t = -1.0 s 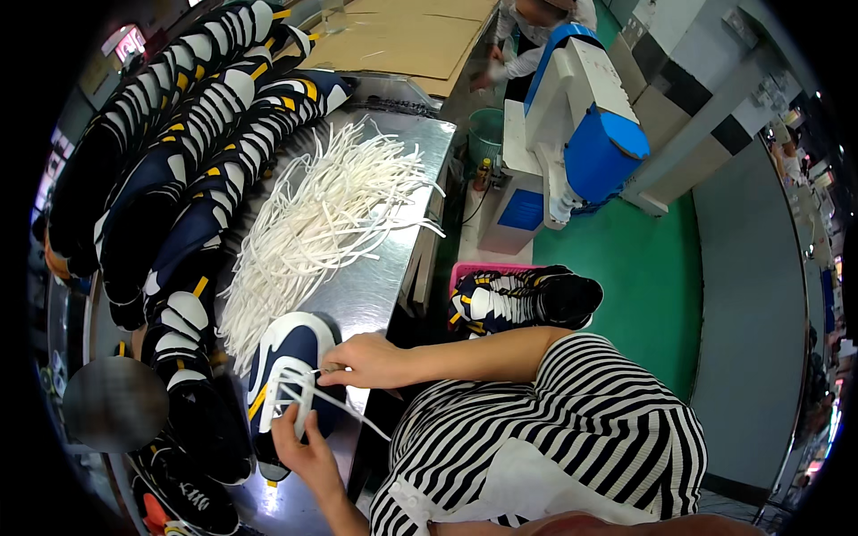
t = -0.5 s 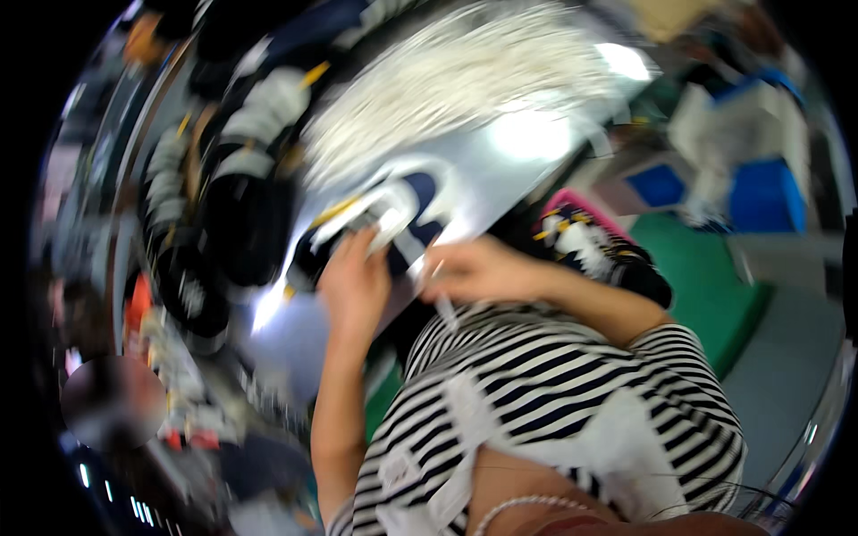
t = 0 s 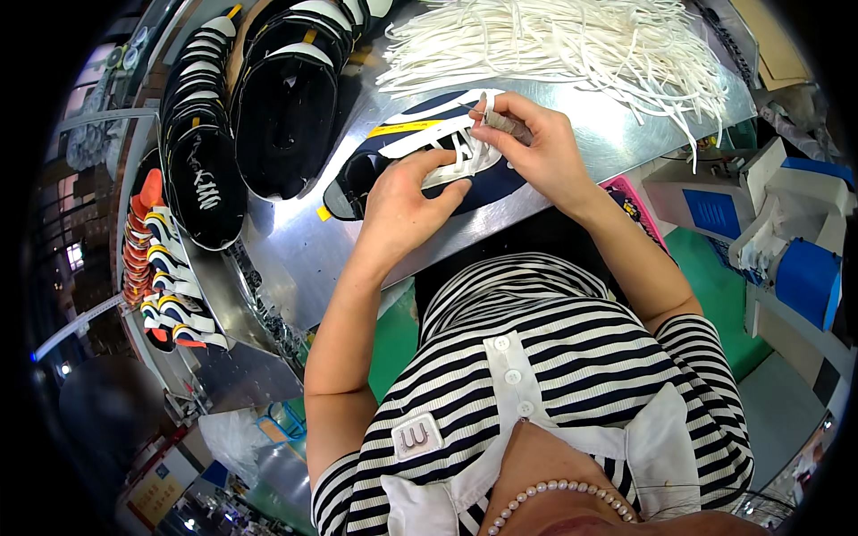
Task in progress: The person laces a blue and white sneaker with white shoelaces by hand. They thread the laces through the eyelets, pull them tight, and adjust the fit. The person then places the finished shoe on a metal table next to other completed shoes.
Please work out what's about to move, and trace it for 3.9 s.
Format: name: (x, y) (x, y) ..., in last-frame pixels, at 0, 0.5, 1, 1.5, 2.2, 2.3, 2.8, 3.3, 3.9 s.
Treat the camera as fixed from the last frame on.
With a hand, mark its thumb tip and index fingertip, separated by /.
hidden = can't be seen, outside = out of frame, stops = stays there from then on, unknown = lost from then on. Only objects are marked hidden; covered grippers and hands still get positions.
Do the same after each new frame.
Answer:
navy and white sneaker: (426, 150) (436, 151) (448, 161) (452, 156) (442, 178) (440, 181) (427, 190) stops
white shoelace: (468, 145) (474, 146) (479, 149) (441, 173) (473, 176) (469, 181) (467, 192) (467, 194) (458, 197)
small lacing hook tool: (503, 125) (507, 179) hidden hidden hidden (510, 116) (469, 142) hidden hidden
left hand: (463, 184)/(451, 163) (469, 176)/(447, 166) (479, 189)/(463, 185) (455, 204)/(452, 196) (467, 216)/(457, 196) (468, 216)/(442, 177) (450, 178)/(415, 152) (447, 184)/(414, 154) (436, 184)/(399, 156)
right hand: (478, 133)/(476, 117) (504, 179)/(510, 171) (487, 181)/(493, 174) (470, 188)/(463, 169) (507, 52)/(489, 45) (483, 116)/(474, 109) (451, 158)/(452, 146) (479, 174)/(483, 167) (460, 175)/(466, 162)

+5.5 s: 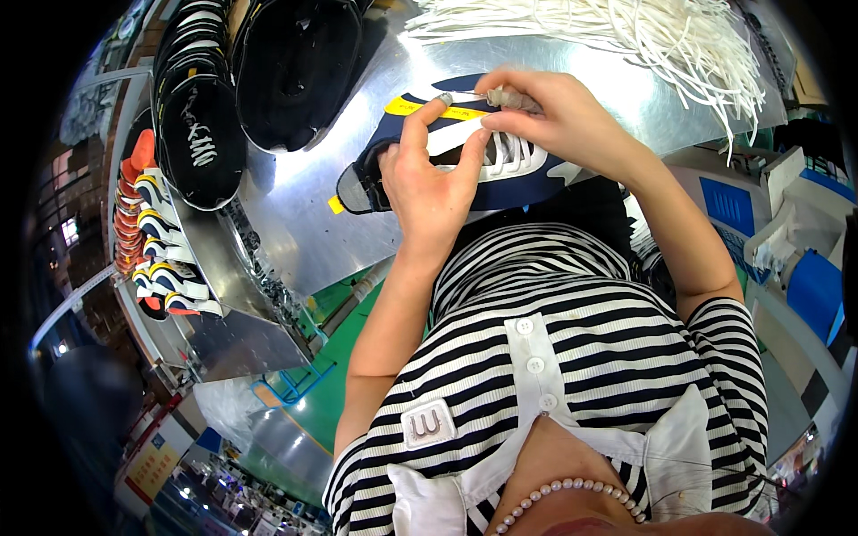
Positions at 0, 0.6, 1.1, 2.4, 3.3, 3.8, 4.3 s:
navy and white sneaker: (456, 145) (466, 143) (459, 144) (477, 133) (466, 128) (467, 124) (479, 155)
white shoelace: (507, 153) (494, 161) (501, 149) (505, 127) (494, 109) (498, 111) (525, 150)
small lacing hook tool: (507, 99) (515, 100) (521, 101) (533, 160) (525, 116) (529, 154) (551, 82)
left hand: (486, 138)/(444, 107) (473, 136)/(447, 104) (471, 136)/(429, 96) (473, 174)/(458, 145) (485, 156)/(464, 141) (492, 158)/(476, 138) (504, 193)/(495, 175)
right hand: (493, 116)/(492, 100) (494, 132)/(503, 117) (510, 104)/(506, 90) (504, 168)/(507, 163) (497, 128)/(501, 121) (523, 156)/(531, 153) (534, 90)/(534, 73)

